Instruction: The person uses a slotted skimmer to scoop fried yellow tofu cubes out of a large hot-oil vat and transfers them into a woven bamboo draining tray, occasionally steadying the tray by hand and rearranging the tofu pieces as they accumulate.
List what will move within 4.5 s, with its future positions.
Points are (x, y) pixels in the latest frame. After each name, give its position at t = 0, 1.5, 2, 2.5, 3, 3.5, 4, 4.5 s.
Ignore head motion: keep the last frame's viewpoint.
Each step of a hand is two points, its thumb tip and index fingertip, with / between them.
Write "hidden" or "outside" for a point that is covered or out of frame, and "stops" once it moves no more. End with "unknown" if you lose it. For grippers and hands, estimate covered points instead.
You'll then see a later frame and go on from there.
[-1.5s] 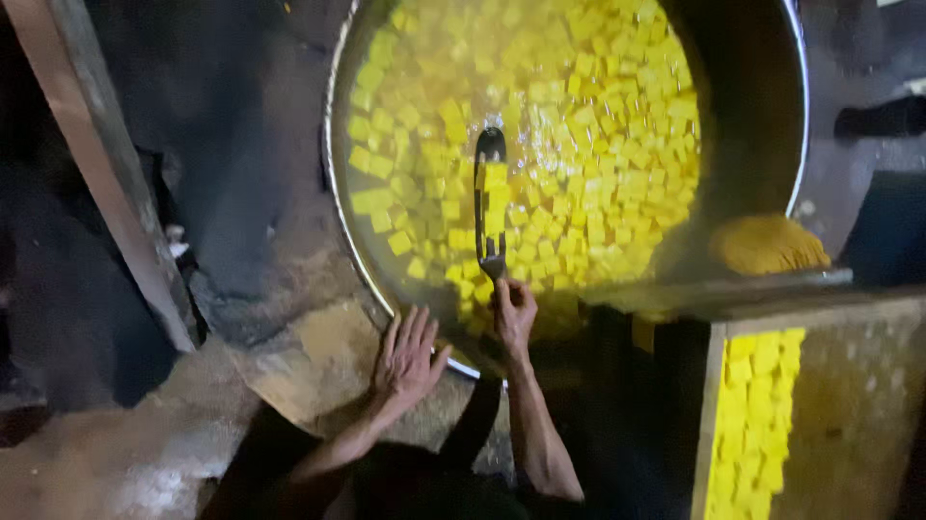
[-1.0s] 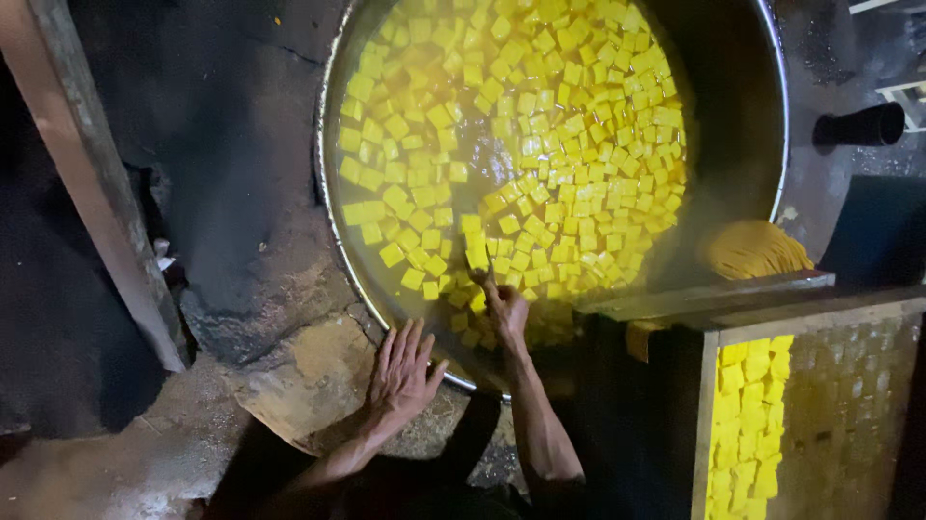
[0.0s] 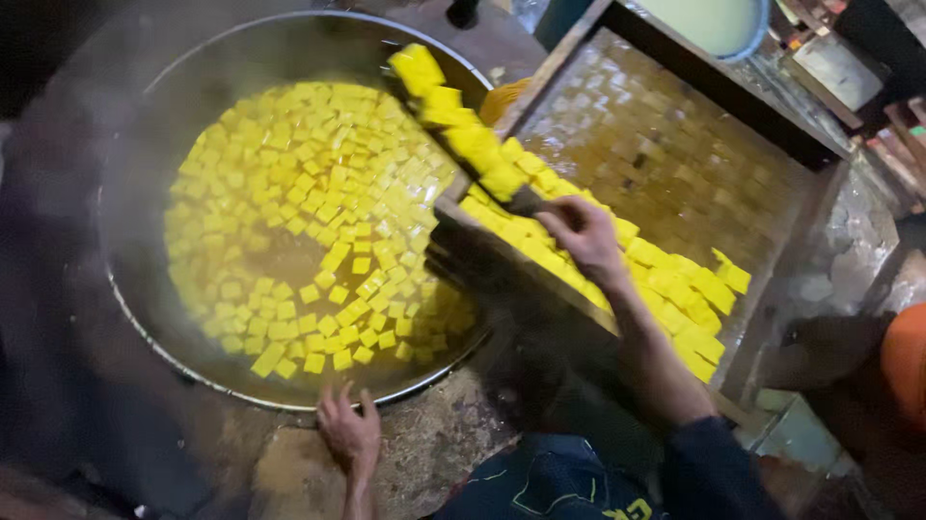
black slotted skimmer: (470, 144) (616, 156) (612, 165) (610, 171) (364, 274) (382, 282) (293, 230) (346, 283)
scoop of yellow tofu cubes: (457, 123) (557, 173) (550, 177) (553, 166) hidden hidden hidden hidden
scoop of yellow tofu cubes: hidden hidden hidden hidden hidden hidden (292, 220) (351, 280)
left hand: (365, 389)/(346, 381) (526, 136)/(522, 133) (544, 189)/(544, 183) (396, 250)/(391, 237) (369, 373)/(345, 366) (382, 385)/(358, 380) (383, 387)/(364, 381) (386, 383)/(368, 376)
right hand: (540, 217)/(543, 213) (657, 232)/(666, 206) (668, 241)/(670, 216) (671, 250)/(676, 224) (418, 295)/(430, 291) (400, 293)/(426, 300) (321, 246)/(336, 256) (368, 292)/(385, 290)

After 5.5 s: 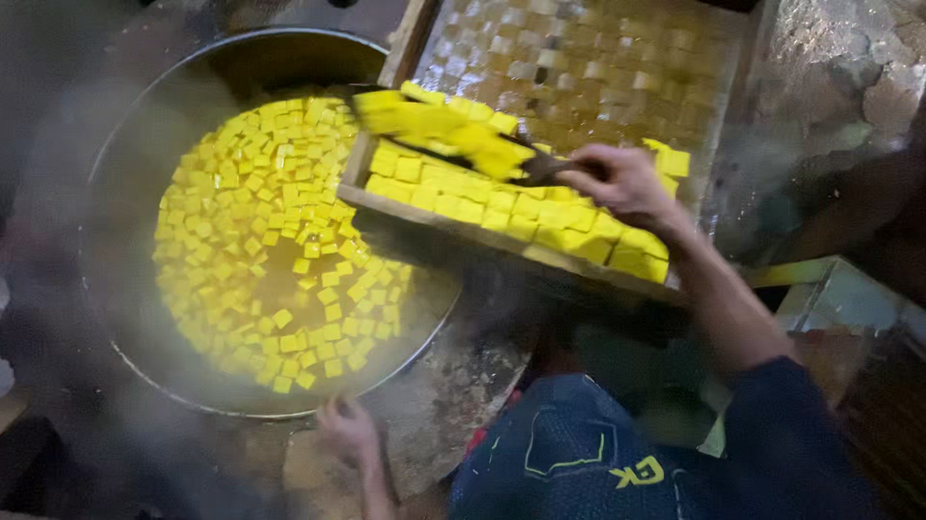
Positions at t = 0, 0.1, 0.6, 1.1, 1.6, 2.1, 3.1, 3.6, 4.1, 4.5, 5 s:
black slotted skimmer: (460, 143) (539, 135) (608, 115) (718, 120) (796, 176) (777, 180) (333, 264) (264, 252) (731, 183) (824, 190) (808, 228)
scoop of yellow tofu cubes: (441, 131) (522, 127) (575, 136) (589, 158) (581, 162) (584, 150) hidden hidden hidden hidden hidden
yellow tofu cube: hidden hidden hidden hidden hidden hidden hidden (220, 227) (695, 126) (688, 177) hidden
left hand: (348, 393)/(335, 394) (328, 398)/(319, 395) (331, 305)/(326, 298) (559, 159)/(564, 148) (621, 157)/(617, 142) (615, 260)/(615, 240) (376, 369)/(359, 371) (377, 392)/(360, 392) (338, 358)/(326, 357) (595, 234)/(586, 210) (647, 182)/(659, 164)
right hand: (566, 180)/(565, 173) (635, 173)/(639, 171) (674, 160)/(683, 149) (769, 200)/(786, 189) (828, 262)/(843, 261) (798, 276)/(804, 268) (346, 275)/(367, 267) (345, 281)/(352, 286) (782, 273)/(790, 268) (853, 288)/(860, 282) (832, 309)/(835, 315)

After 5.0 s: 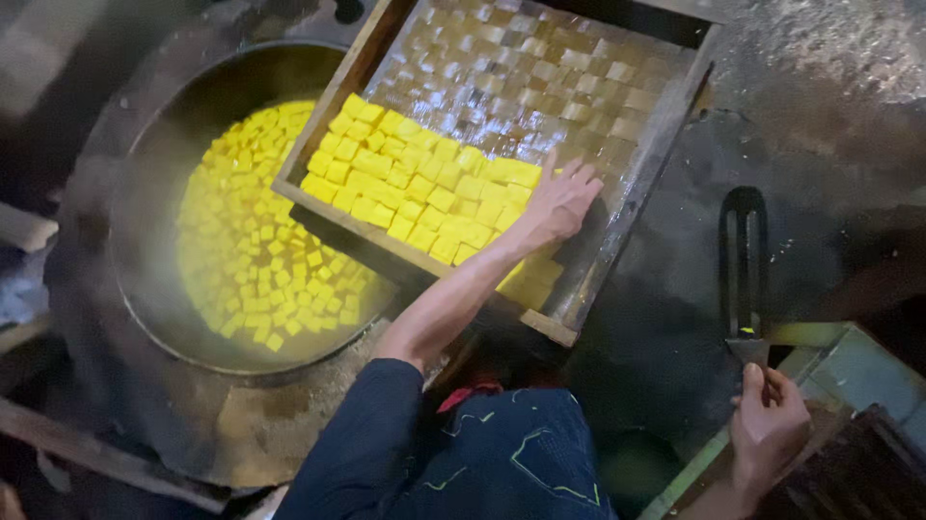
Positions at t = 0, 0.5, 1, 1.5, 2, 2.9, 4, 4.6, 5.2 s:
black slotted skimmer: (745, 274) (661, 203) (604, 193) (521, 170) (439, 129) (322, 268) (270, 250) (220, 222) (317, 148)
scoop of yellow tofu cubes: hidden hidden hidden hidden hidden hidden (283, 247) (226, 220) (320, 135)
left hand: (576, 205)/(591, 188) (438, 259)/(438, 239) (342, 367)/(340, 360) (343, 341)/(342, 333) (321, 351)/(320, 347) (331, 327)/(322, 329) (338, 335)/(332, 337) (340, 357)/(332, 354) (325, 357)/(317, 356)
right hand: (752, 365)/(762, 374) (719, 308)/(739, 297) (666, 273)/(689, 257) (575, 223)/(596, 213) (496, 180)/(517, 174) (337, 281)/(359, 280) (294, 259)/(312, 261) (256, 248)/(267, 243) (400, 195)/(424, 195)

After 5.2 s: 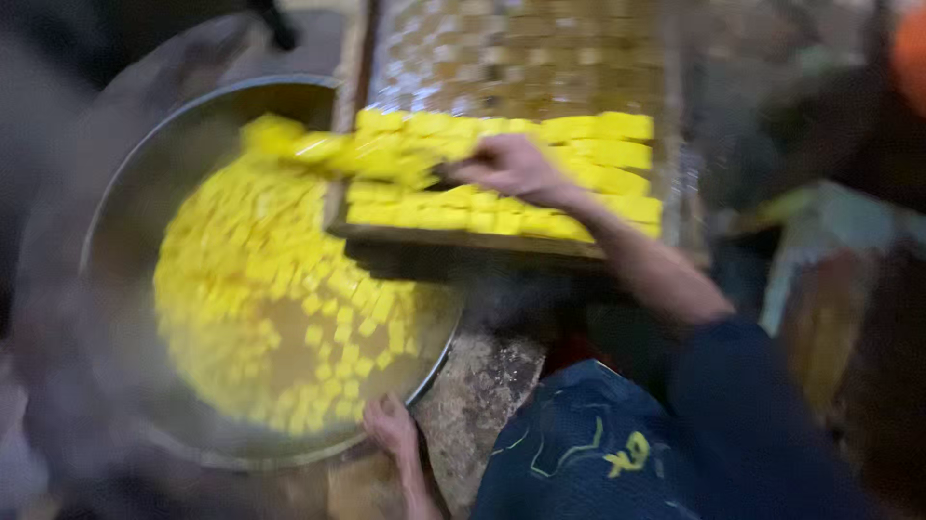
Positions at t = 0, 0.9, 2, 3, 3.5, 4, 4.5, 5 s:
black slotted skimmer: (354, 156) (486, 60) (381, 117) (275, 287) (305, 309) (252, 327) (253, 253) (575, 94)
scoop of yellow tofu cubes: (336, 150) (430, 97) stops
scoop of yellow tofu cubes: hidden hidden hidden (256, 286) (293, 307) (243, 325) (248, 248) (568, 84)
left hand: (391, 388)/(380, 391) (395, 128)/(385, 113) (360, 421)/(345, 422) (396, 382)/(382, 387) (398, 380)/(386, 384) (391, 383)/(380, 388) (388, 396)/(377, 396) (463, 137)/(450, 116)
right hand: (460, 176)/(473, 172) (556, 101)/(565, 89) (495, 177)/(498, 161) (296, 288)/(314, 280) (343, 310)/(357, 303) (287, 324)/(302, 316) (392, 245)/(393, 233) (666, 112)/(669, 101)

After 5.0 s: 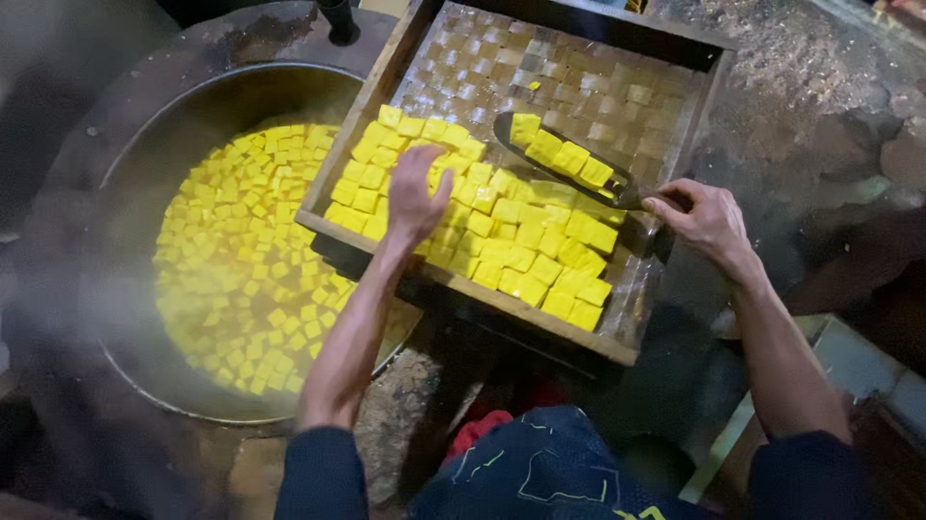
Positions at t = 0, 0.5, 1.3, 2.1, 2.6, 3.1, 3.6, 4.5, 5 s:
black slotted skimmer: (570, 162) (594, 146) (409, 164) (339, 304) (245, 349) (330, 247) (698, 194) (760, 229) (761, 258)
scoop of yellow tofu cubes: (561, 152) (540, 163) hidden hidden hidden hidden hidden hidden hidden
scoop of yellow tofu cubes: hidden hidden hidden hidden (189, 349) (283, 228) (672, 157) (635, 222) (636, 207)
left hand: (448, 173)/(441, 151) (493, 121)/(501, 100) (292, 258)/(282, 246) (356, 371)/(343, 373) (349, 373)/(336, 374) (323, 406)/(313, 400) (315, 324)/(308, 317) (621, 198)/(635, 179) (625, 224)/(641, 201)
right hand: (648, 204)/(657, 194) (656, 196)/(676, 185) (507, 239)/(509, 225) (354, 309)/(376, 300) (280, 340)/(298, 338) (448, 287)/(450, 276) (779, 257)/(792, 253) (804, 321)/(820, 315) (790, 350)/(800, 349)

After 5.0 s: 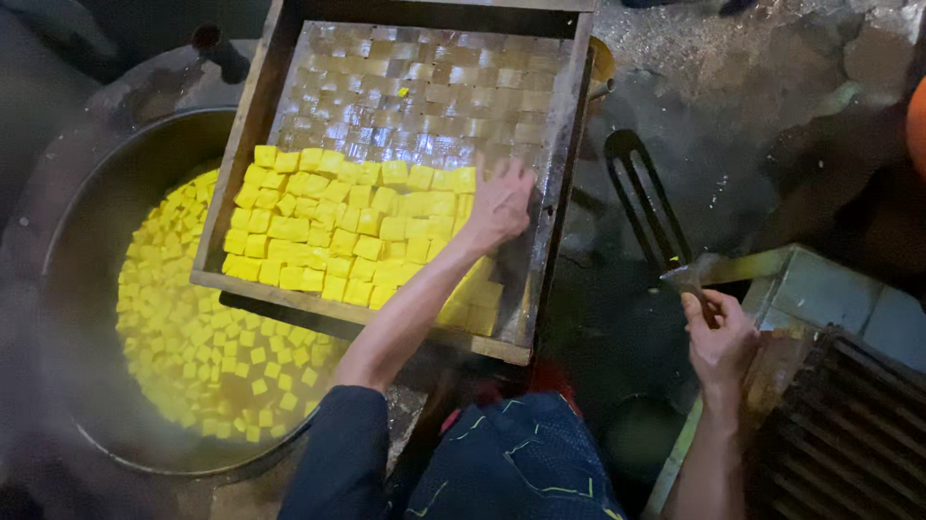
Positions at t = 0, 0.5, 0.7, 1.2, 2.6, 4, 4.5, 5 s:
black slotted skimmer: (651, 209) (673, 202) (586, 159) (248, 343) (266, 342) (359, 100) (342, 103) (196, 145)
scoop of yellow tofu cubes: (503, 188) (486, 174) (486, 174) hidden hidden hidden hidden hidden
scoop of yellow tofu cubes: hidden hidden hidden hidden (254, 347) (336, 94) (303, 120) (303, 120)
left hand: (519, 200)/(528, 175) (442, 257)/(443, 240) (240, 323)/(245, 320) (273, 426)/(258, 423) (319, 405)/(313, 407) (308, 246)/(288, 230) (316, 244)/(299, 233) (266, 342)/(248, 337)
right hand: (689, 296)/(702, 293) (703, 299)/(715, 293) (628, 262)/(636, 255) (305, 343)/(319, 333) (284, 348)/(303, 343) (420, 118)/(439, 107) (410, 144)/(420, 129) (306, 210)/(307, 196)

